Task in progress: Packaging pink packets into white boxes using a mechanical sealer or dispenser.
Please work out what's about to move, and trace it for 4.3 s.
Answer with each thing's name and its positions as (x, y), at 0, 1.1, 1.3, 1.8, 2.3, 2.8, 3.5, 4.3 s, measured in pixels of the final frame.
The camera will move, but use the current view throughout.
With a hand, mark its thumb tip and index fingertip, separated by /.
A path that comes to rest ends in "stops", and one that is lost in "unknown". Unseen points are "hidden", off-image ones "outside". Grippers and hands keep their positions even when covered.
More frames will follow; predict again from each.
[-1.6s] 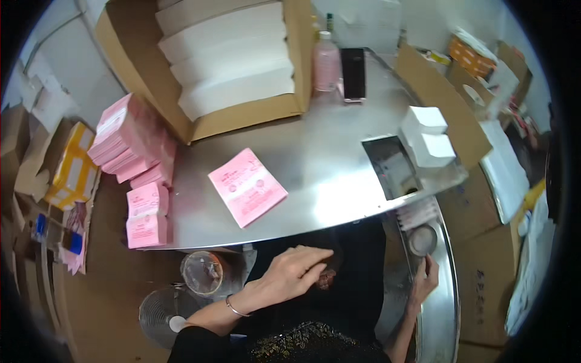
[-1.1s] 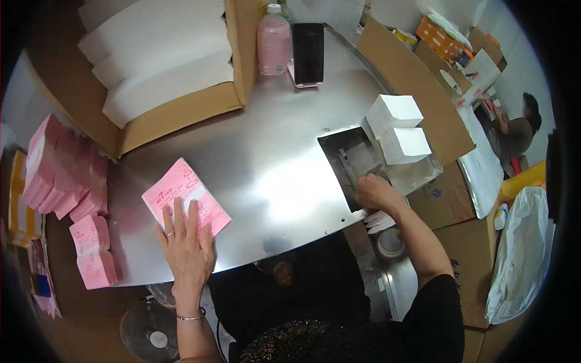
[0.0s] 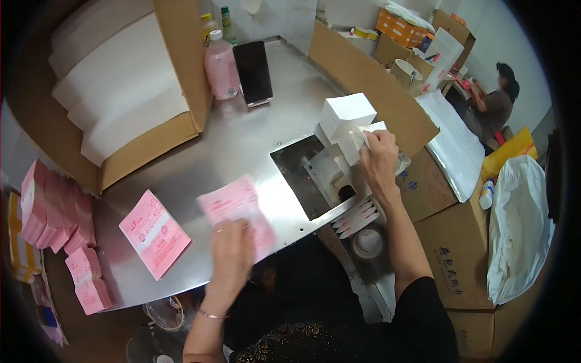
pink printed packet: (236, 216) (269, 215) (279, 223) (305, 182) (331, 179) hidden hidden hidden
pink printed packet: (154, 234) (154, 234) (154, 234) (154, 234) (166, 226) (272, 218) (256, 210) (271, 187)
left hand: (249, 237)/(248, 228) (274, 236)/(257, 218) (273, 247)/(269, 221) (254, 259)/(255, 255) (167, 249)/(163, 242) (271, 241)/(272, 221) (275, 231)/(255, 207) (275, 240)/(265, 200)
right hand: (362, 147)/(365, 137) (364, 150)/(364, 141) (317, 197)/(307, 183) (311, 188)/(313, 189) (361, 147)/(364, 148) (366, 150)/(365, 136) (357, 152)/(362, 147) (272, 194)/(269, 188)

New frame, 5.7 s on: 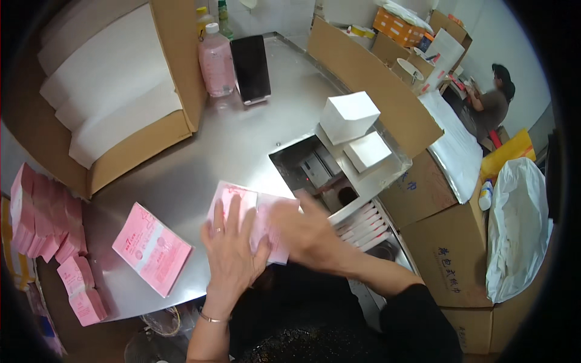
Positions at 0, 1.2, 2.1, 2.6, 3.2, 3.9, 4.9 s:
pink printed packet: (252, 222) (303, 174) hidden hidden hidden hidden hidden
pink printed packet: (152, 249) (152, 249) (258, 219) (257, 219) (278, 220) (307, 187) hidden
short white tissue stack: (367, 152) (367, 152) (367, 152) (367, 152) (367, 152) (367, 152) (389, 77)
folded white tissues: hidden hidden (270, 230) (243, 208) (292, 242) hidden hidden
left hand: (262, 241)/(251, 212) (251, 264)/(256, 251) (270, 254)/(260, 226) (259, 240)/(249, 212) (279, 249)/(272, 224) (294, 347)/(334, 356) (167, 261)/(149, 243)
right hand: (283, 231)/(281, 224) (306, 177)/(305, 179) (291, 241)/(278, 229) (344, 166)/(348, 155) (348, 179)/(344, 160) (315, 184)/(314, 181) (376, 96)/(379, 98)

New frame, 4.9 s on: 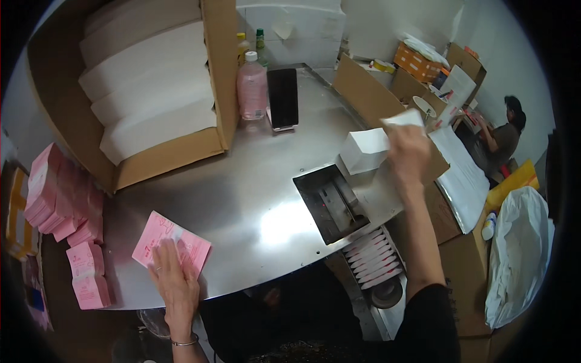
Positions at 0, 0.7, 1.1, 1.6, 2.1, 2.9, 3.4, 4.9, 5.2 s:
pink printed packet: (172, 247) (215, 239) (277, 237) (264, 240) (282, 235) (324, 216) (347, 210) hidden hidden
pink printed packet: hidden (164, 248) (164, 248) (164, 248) (164, 248) (164, 248) (171, 242) (264, 238) (268, 233)
tall white tissue stack: (365, 150) (365, 150) (365, 150) (365, 150) (365, 150) (365, 150) (372, 171) stops
left hand: (185, 262)/(170, 243) (225, 257)/(225, 250) (281, 260)/(276, 243) (277, 255)/(260, 227) (281, 252)/(271, 234) (246, 278)/(252, 269) (172, 263)/(169, 255) (273, 257)/(262, 230) (282, 247)/(266, 224)
right hand: (393, 134)/(395, 135) (365, 145)/(369, 149) (326, 208)/(318, 193) (320, 195)/(319, 187) (367, 152)/(368, 145) (330, 199)/(334, 199) (363, 179)/(374, 156) (318, 221)/(317, 211) (370, 172)/(374, 170)

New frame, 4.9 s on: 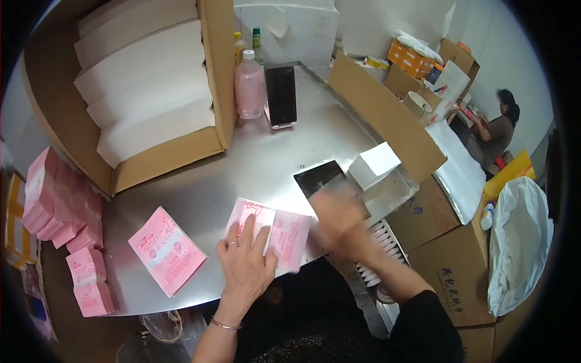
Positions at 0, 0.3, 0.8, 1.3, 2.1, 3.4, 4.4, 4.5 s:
pink printed packet: (267, 236) (270, 230) (283, 227) (325, 204) hidden hidden hidden hidden
pink printed packet: (167, 250) (167, 250) (167, 250) (167, 250) (291, 224) (293, 239) (282, 217) (282, 208)
folded white tissues: hidden (381, 155) (285, 251) hidden hidden hidden hidden hidden
folded white tissues: hidden hidden hidden hidden (285, 259) (300, 258) hidden hidden
left hand: (276, 254)/(264, 228) (284, 244)/(268, 221) (279, 257)/(274, 226) (229, 273)/(232, 266) (286, 263)/(277, 228) (280, 259)/(281, 236) (284, 255)/(283, 219) (284, 252)/(282, 217)
right hand: (320, 216)/(319, 206) (369, 166)/(373, 164) (292, 266)/(280, 253) (338, 206)/(338, 202) (299, 263)/(287, 248) (407, 163)/(409, 144) (281, 229)/(278, 215) (280, 219)/(278, 206)

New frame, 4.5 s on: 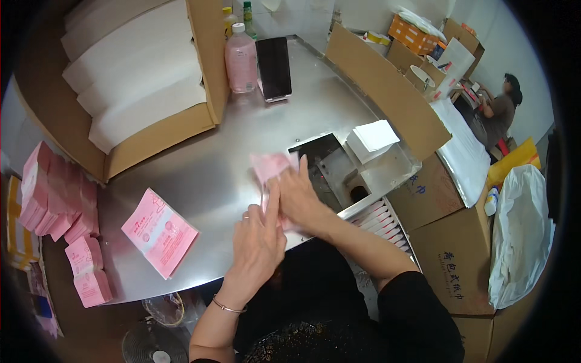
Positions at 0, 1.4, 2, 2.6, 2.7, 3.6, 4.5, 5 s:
pink printed packet: (160, 232) (283, 214) (268, 211) (289, 209) (293, 215) (339, 185) hidden hidden
pink printed packet: hidden (159, 233) (159, 233) (159, 233) (159, 233) (158, 229) (291, 216) (265, 213)
left hand: (279, 231)/(277, 194) (280, 233)/(281, 221) (274, 229)/(261, 200) (290, 231)/(281, 212) (292, 239)/(288, 215) (160, 252)/(157, 246) (288, 234)/(287, 220) (272, 230)/(264, 205)
right hand: (276, 197)/(274, 184) (372, 146)/(372, 132) (312, 199)/(309, 188) (375, 150)/(375, 136) (341, 175)/(342, 157) (364, 151)/(370, 150) (331, 184)/(325, 168) (330, 180)/(332, 164)

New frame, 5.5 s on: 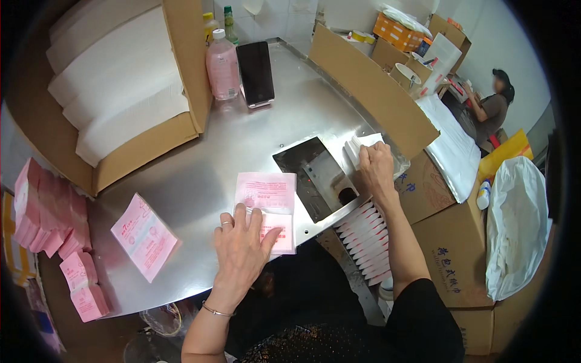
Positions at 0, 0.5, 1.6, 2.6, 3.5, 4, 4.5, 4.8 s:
pink printed packet: (265, 212) (274, 210) (335, 190) hidden hidden hidden hidden hidden
pink printed packet: (145, 237) (145, 237) (254, 222) (265, 218) (266, 211) (310, 185) (310, 185) hidden
folded white tissues: (367, 142) (273, 239) hidden hidden hidden hidden hidden hidden
left hand: (277, 233)/(253, 216) (265, 246)/(260, 208) (261, 241)/(260, 234) (286, 238)/(261, 211) (278, 250)/(270, 207) (253, 257)/(249, 240) (258, 265)/(259, 252) (222, 281)/(224, 270)
right hand: (362, 151)/(362, 153) (279, 256)/(268, 243) (370, 154)/(370, 145) (359, 154)/(363, 158) (266, 223)/(260, 209) (333, 167)/(342, 157) (363, 159)/(359, 152) (362, 160)/(362, 151)

